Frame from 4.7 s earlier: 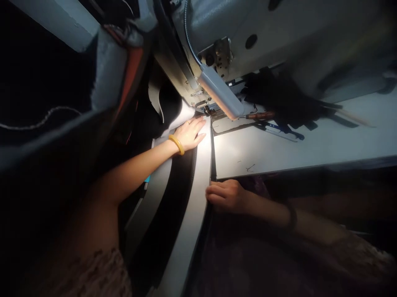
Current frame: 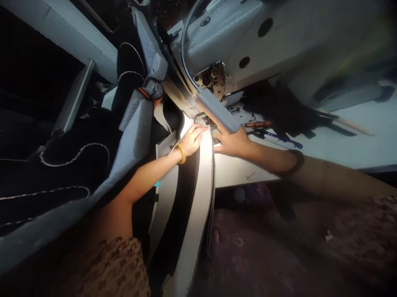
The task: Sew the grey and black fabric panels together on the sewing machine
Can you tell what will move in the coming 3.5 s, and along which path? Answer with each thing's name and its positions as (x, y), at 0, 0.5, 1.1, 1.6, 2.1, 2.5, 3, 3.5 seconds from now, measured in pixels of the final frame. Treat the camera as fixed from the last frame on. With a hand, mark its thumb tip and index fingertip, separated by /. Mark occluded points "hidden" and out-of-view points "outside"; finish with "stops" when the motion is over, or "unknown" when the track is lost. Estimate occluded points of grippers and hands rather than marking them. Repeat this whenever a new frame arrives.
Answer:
grey and black fabric panels: (177, 177) (179, 179) (162, 169) (162, 167) (169, 169) (179, 185) (171, 159) (172, 156)
left hand: (201, 134)/(206, 130) (200, 135)/(208, 131) (199, 135)/(209, 131) (200, 131)/(208, 130) (200, 128)/(206, 128) (209, 146)/(209, 134) (210, 163)/(208, 146) (213, 171)/(214, 150)
right hand: (211, 146)/(213, 136) (212, 153)/(218, 146) (215, 171)/(217, 171) (218, 162)/(223, 168) (215, 157)/(220, 161) (215, 211)/(218, 214) (222, 207)/(228, 213) (221, 207)/(229, 210)

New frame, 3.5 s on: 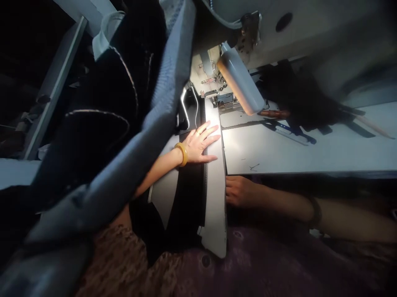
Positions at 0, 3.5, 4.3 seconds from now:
grey and black fabric panels: (174, 136) (163, 113) (174, 128)
right hand: (221, 193)/(227, 197) (211, 184)/(209, 186) (209, 192)/(212, 189)

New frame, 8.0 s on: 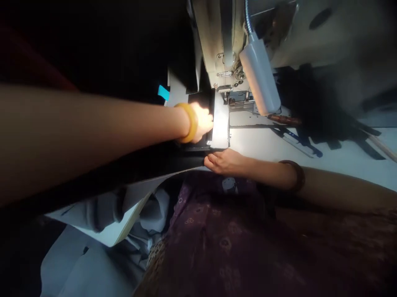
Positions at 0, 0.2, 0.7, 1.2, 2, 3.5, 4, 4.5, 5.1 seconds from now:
grey and black fabric panels: (174, 91) (170, 108) (173, 108) (174, 105) (173, 93) (155, 80) (164, 102) (169, 92) (169, 95)
left hand: (201, 133)/(206, 128) (197, 154)/(215, 142) (198, 147)/(219, 144) (201, 150)/(221, 146) (203, 133)/(221, 131) (218, 120)/(225, 120) (209, 123)/(222, 124) (210, 116)/(223, 116) (210, 119)/(222, 120)
right hand: (211, 160)/(207, 159) (212, 161)/(210, 161) (207, 161)/(208, 162) (206, 159)/(206, 157) (208, 141)/(207, 143) unknown

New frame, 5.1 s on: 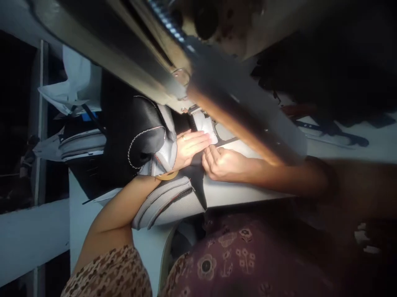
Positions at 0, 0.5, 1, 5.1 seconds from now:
grey and black fabric panels: (136, 148) (139, 139) (137, 137) (140, 128)
right hand: (208, 158)/(208, 155) (208, 154)/(208, 150) (208, 152)/(204, 145) (224, 134)/(215, 121)

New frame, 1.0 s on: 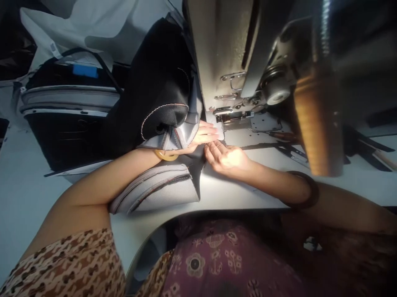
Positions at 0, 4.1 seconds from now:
grey and black fabric panels: (144, 116) (144, 107)
right hand: (212, 152)/(209, 145) (229, 140)/(222, 125)

